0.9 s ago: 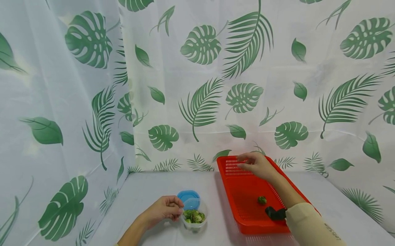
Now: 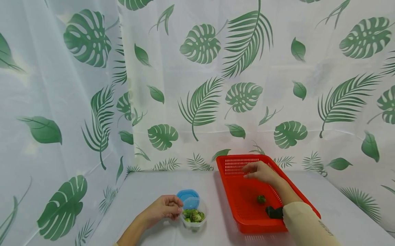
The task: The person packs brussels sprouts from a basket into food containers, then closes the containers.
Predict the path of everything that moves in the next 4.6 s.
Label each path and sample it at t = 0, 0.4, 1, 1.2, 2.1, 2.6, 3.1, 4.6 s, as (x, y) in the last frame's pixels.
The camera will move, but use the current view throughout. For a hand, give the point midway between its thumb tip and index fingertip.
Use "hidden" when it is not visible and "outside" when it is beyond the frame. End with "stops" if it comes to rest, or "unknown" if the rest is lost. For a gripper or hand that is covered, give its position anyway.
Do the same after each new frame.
green brussels sprout: (261, 200) (261, 200) (261, 200) (261, 200) (258, 200) (257, 200) (256, 201) (249, 185)
right hand: (248, 173) (252, 179) (256, 187) (256, 189) (261, 198) (262, 199) (261, 200) (253, 186)

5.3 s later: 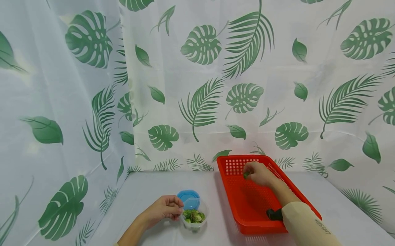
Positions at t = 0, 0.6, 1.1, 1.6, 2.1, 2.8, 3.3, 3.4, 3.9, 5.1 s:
green brussels sprout: (246, 175) (243, 166) (236, 161) (225, 156) (216, 156) (207, 157) (203, 160) (202, 161) (198, 165) (195, 188)
right hand: (250, 175) (247, 167) (240, 161) (229, 157) (221, 156) (213, 158) (209, 160) (208, 161) (204, 165) (201, 188)

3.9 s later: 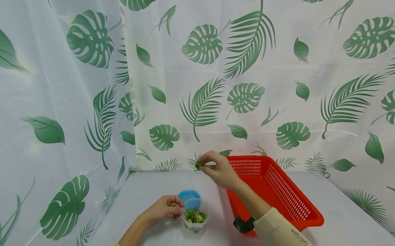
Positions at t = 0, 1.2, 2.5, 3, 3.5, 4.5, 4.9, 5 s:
green brussels sprout: (199, 165) (196, 188) (199, 203) (199, 205) (199, 206) stops
right hand: (206, 165) (202, 188) (204, 202) (204, 205) (204, 205) (199, 191) (193, 174) (193, 171)

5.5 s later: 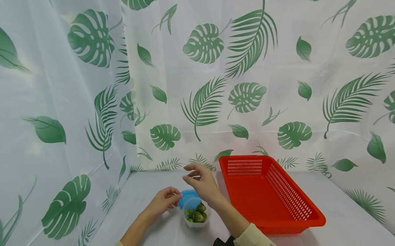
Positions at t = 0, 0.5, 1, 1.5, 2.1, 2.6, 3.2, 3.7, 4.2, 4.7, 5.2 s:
blue plastic container lid: (189, 200) (189, 200) (189, 200) (190, 199) (190, 196) (191, 188) (192, 182) (193, 187) (193, 195) (195, 203) (196, 208)
left hand: (188, 193) (190, 191) (189, 192) (189, 195) (188, 194) (189, 186) (190, 180) (190, 184) (191, 191) (192, 198) (194, 203)
right hand: (191, 172) (197, 177) (203, 182) (206, 190) (205, 191) (208, 184) (208, 178) (206, 180) (205, 186) (204, 194) (204, 198)

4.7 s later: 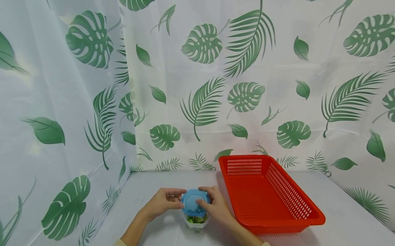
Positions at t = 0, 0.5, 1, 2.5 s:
blue plastic container lid: (195, 203) (196, 208) (196, 211) hidden

